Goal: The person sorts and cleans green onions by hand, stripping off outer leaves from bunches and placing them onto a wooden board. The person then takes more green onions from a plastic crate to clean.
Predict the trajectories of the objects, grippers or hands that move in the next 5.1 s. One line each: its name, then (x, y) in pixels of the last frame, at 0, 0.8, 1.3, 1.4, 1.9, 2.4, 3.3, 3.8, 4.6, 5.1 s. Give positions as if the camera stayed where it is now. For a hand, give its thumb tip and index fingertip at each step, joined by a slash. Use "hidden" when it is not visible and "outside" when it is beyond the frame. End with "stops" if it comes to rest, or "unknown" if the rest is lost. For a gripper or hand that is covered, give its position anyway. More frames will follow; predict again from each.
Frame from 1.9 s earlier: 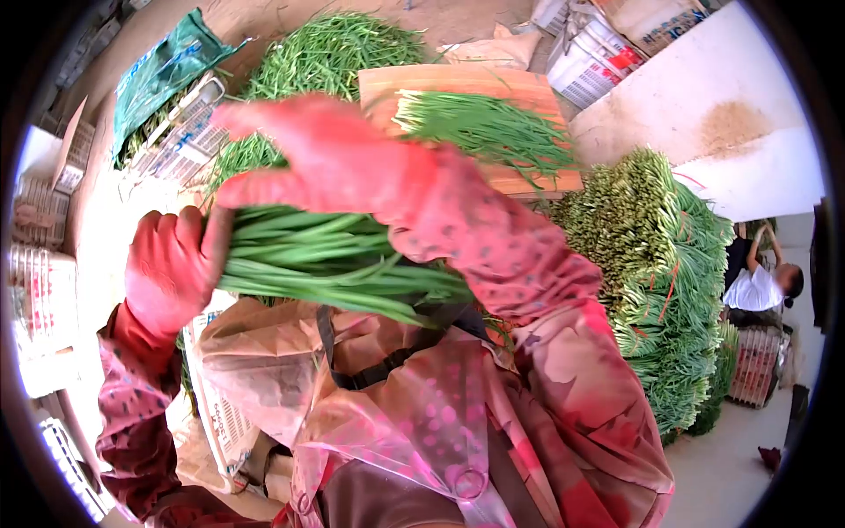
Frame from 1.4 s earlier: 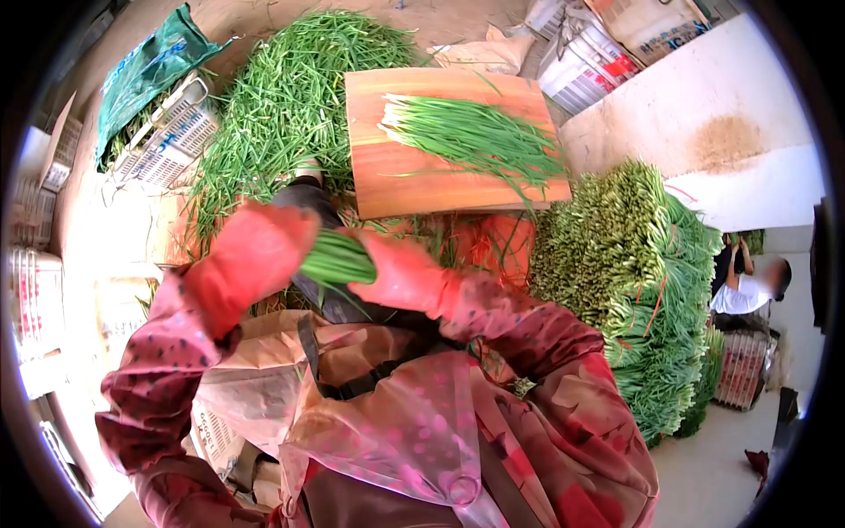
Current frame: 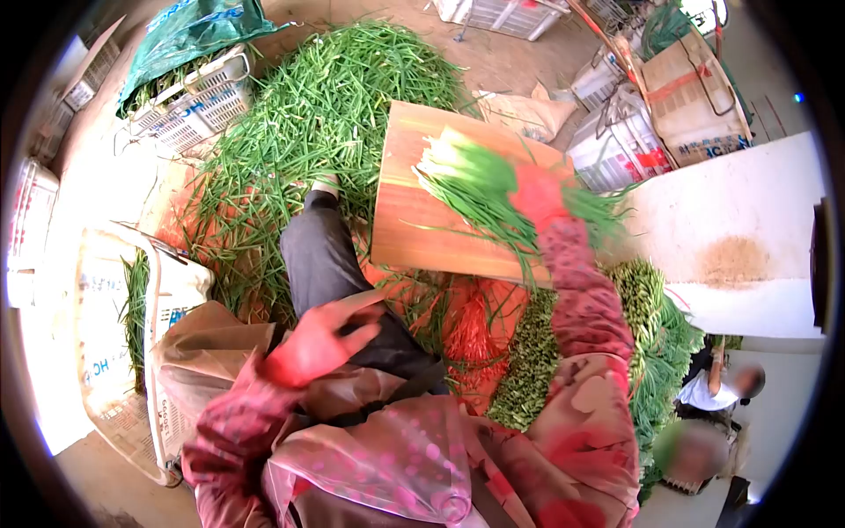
bunch of green onions: hidden hidden hidden hidden hidden (165, 324) (188, 305) (199, 303) (155, 312) (109, 307)
white plastic crate: (139, 337) (139, 337) (139, 337) (139, 337) (141, 339) (155, 331) (160, 327) (162, 325) (157, 326) (129, 329)
left hand: (369, 331)/(375, 294) (272, 360)/(257, 335) (158, 385)/(140, 374) (147, 387)/(128, 380) (156, 391)/(151, 394) (161, 300)/(148, 291) (191, 304)/(182, 304) (201, 312)/(187, 303) (153, 322)/(158, 300) (113, 317)/(105, 293)
right hand: (518, 191)/(512, 158) (406, 213)/(413, 165) (312, 228)/(311, 203) (318, 222)/(313, 201) (244, 233)/(249, 204) (145, 249)/(145, 230) (143, 250)/(142, 231) (146, 249)/(144, 231) (148, 249)/(149, 228) (89, 284)/(105, 244)

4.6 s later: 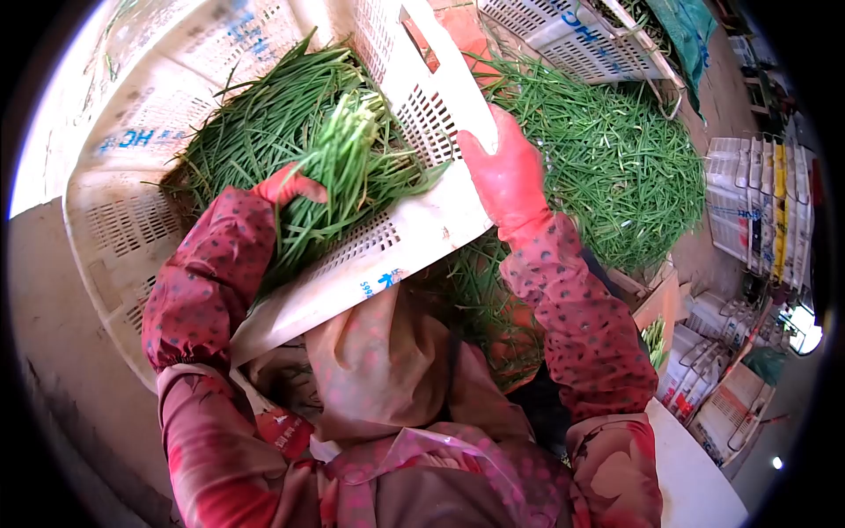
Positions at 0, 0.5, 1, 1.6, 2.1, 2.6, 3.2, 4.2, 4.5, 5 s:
bunch of green onions: (330, 178) (382, 229) (447, 327) (483, 382) (659, 426) (512, 298) (542, 324) (507, 403) (564, 388) (483, 326)
white plastic crate: (277, 158) (248, 147) (241, 176) stops
left hand: (324, 199)/(351, 167) (391, 279)/(386, 173) (539, 470)/(562, 433) (464, 394)/(507, 355) (630, 425)/(647, 371) (495, 288)/(509, 265) (486, 364)/(483, 327) (438, 411)/(443, 378) (496, 469)/(502, 438) (465, 302)/(483, 313)
right hand: (463, 137)/(485, 109) (497, 219)/(507, 100) (642, 253)/(634, 229) (544, 461)/(555, 428) (724, 394)/(726, 303) (546, 298)/(533, 286) (525, 334)/(525, 316) (484, 416)/(477, 404) (557, 379)/(555, 366) (479, 359)/(480, 343)

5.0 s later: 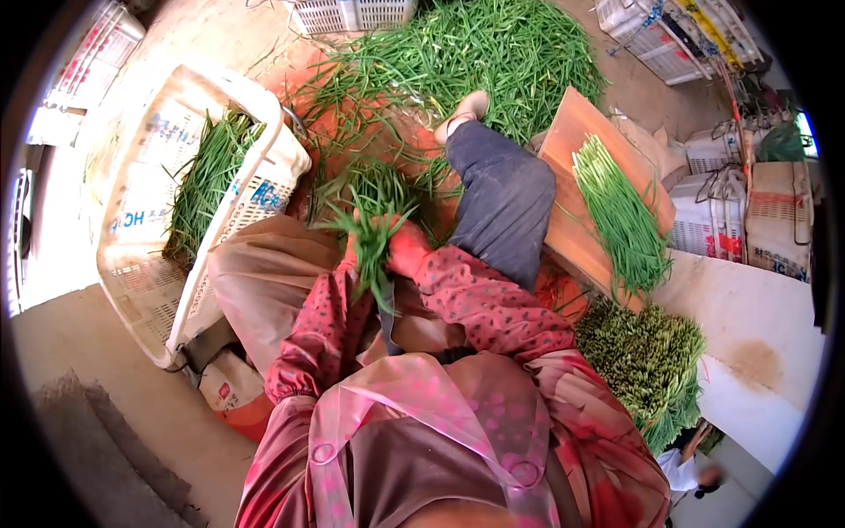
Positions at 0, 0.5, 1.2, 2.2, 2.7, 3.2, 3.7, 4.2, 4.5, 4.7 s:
bunch of green onions: (376, 222) (380, 232) (323, 310) (327, 310) (338, 309) (349, 339) (329, 314) (329, 308) (284, 295) (280, 282)
left hand: (356, 212)/(380, 216) (386, 239)/(393, 241) (325, 416)/(325, 412) (322, 408)/(326, 382) (305, 408)/(310, 385) (292, 406)/(300, 380) (304, 408)/(306, 396) (314, 404)/(315, 392) (271, 394)/(273, 383) (272, 378)/(270, 363)
right hand: (371, 244)/(367, 230) (395, 245)/(387, 232) (407, 168)/(393, 178) (375, 155)/(380, 155) (392, 165)/(398, 158) (351, 291)/(368, 310) (356, 245)/(360, 263) (429, 144)/(423, 162) (336, 230)/(336, 230) (351, 214)/(350, 212)

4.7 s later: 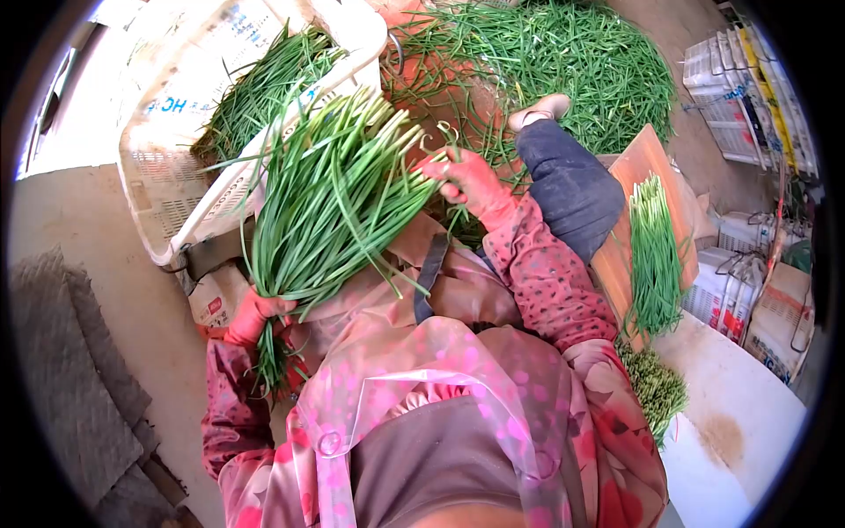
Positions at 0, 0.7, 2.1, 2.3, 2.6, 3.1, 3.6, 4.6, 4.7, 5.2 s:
bunch of green onions: (330, 205) (331, 209) (337, 210) (310, 191) (331, 188) (328, 192) (333, 199) (353, 201) (355, 203) (347, 203)
left hand: (288, 306)/(290, 288) (286, 310)/(286, 297) (278, 299)/(283, 279) (255, 290)/(258, 272) (279, 288)/(280, 270) (280, 292)/(280, 265) (284, 289)/(285, 265) (283, 289)/(291, 268) (282, 289)/(290, 268) (287, 294)/(288, 283)
right hand: (433, 160)/(429, 159) (498, 139)/(479, 141) (394, 128)/(397, 121) (372, 103)/(370, 96) (468, 81)/(458, 81) (491, 78)/(489, 73) (417, 134)/(414, 132) (440, 104)/(451, 62) (384, 129)/(386, 88) (448, 124)/(420, 124)

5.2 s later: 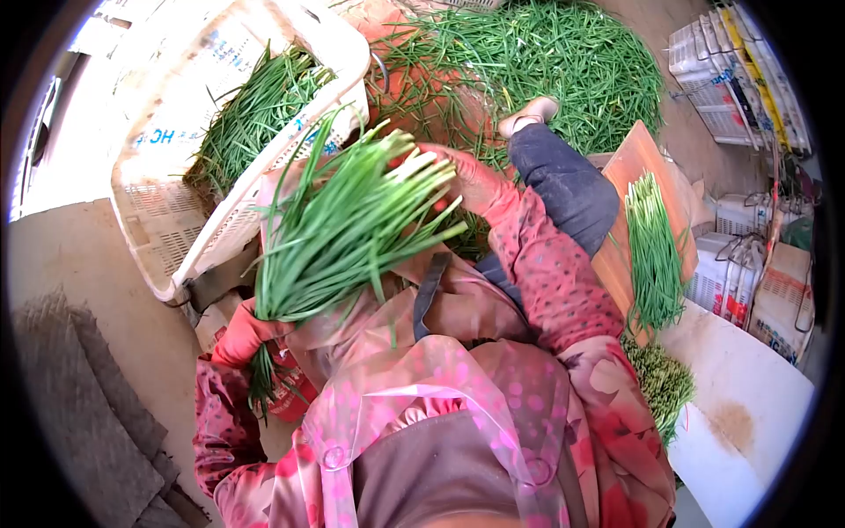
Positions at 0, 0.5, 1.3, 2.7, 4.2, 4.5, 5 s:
bunch of green onions: (343, 231) (333, 237) (308, 231) (316, 240) (350, 262) stops
left hand: (292, 326)/(293, 314) (299, 339)/(298, 321) (276, 324)/(279, 305) (284, 333)/(285, 313) (308, 343)/(311, 332) stops
right hand: (438, 146)/(410, 148) (469, 142)/(452, 156) (353, 173)/(370, 158) (425, 146)/(428, 124) (389, 152)/(402, 166) (400, 166)/(406, 173) (381, 153)/(393, 155)

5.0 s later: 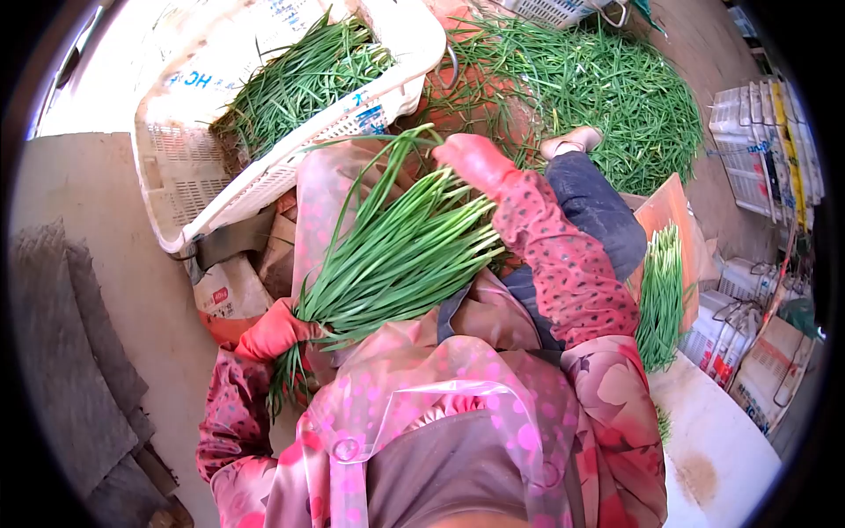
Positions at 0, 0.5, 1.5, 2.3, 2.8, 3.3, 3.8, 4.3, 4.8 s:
bunch of green onions: (389, 257) (396, 257) (391, 262) (417, 261) (500, 155) (532, 221) (480, 248) (481, 263) (461, 259)
left hand: (325, 331)/(330, 320) (328, 331)/(333, 319) (328, 333)/(333, 324) (344, 316)/(343, 305) (424, 196)/(406, 167) (446, 220)/(456, 190) (344, 322)/(383, 269) (453, 271)/(433, 185) (427, 277)/(436, 272)
right hand: (439, 150)/(447, 155) (407, 151)/(410, 135) (433, 199)/(440, 201) (503, 227)/(505, 225) (467, 241)/(454, 246) (470, 175)/(436, 178) (526, 153)/(483, 143) (514, 154)/(459, 151) (596, 192)/(569, 183)

